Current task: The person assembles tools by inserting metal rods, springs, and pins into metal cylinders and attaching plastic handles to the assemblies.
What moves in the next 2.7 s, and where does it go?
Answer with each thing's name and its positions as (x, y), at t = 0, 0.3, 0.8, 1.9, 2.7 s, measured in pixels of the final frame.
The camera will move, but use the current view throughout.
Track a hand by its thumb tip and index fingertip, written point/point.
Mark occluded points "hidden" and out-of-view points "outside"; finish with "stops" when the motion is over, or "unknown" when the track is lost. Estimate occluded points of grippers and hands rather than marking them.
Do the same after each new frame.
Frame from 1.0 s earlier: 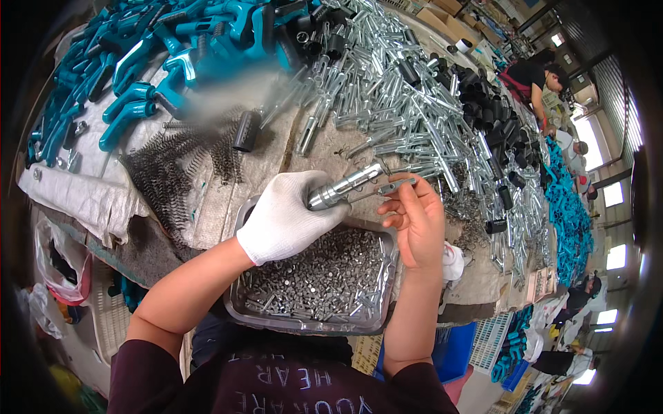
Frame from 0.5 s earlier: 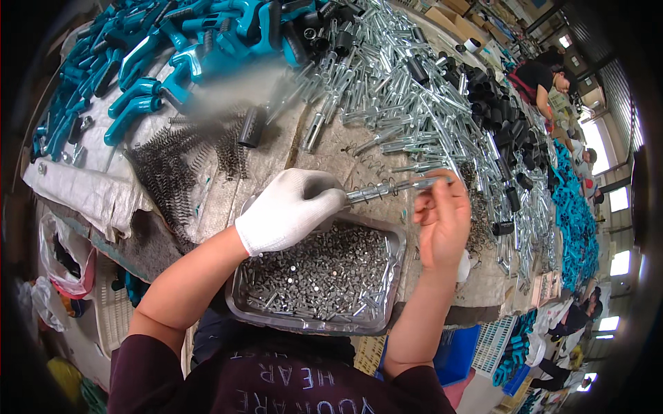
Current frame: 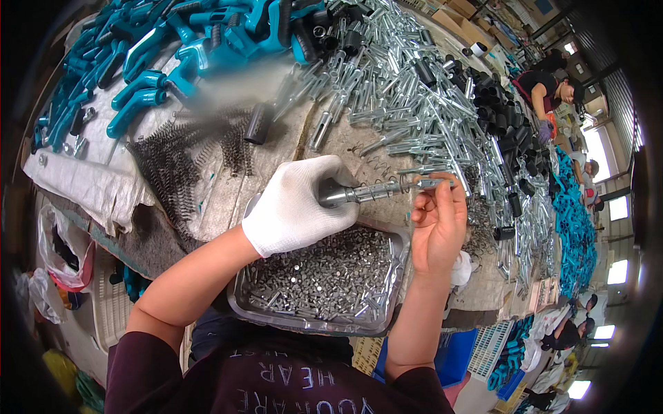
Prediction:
thin metal rod with cylindrical end: (429, 184) (470, 190) (446, 207) (463, 191) (425, 185)
left hand: (347, 203)/(345, 191) (345, 183)/(344, 199) (346, 185)/(343, 198) (341, 200)/(339, 191) (342, 200)/(340, 188)
right hand: (446, 183)/(437, 175) (493, 198)/(486, 186) (464, 216)/(466, 198) (486, 193)/(475, 184) (441, 183)/(436, 174)

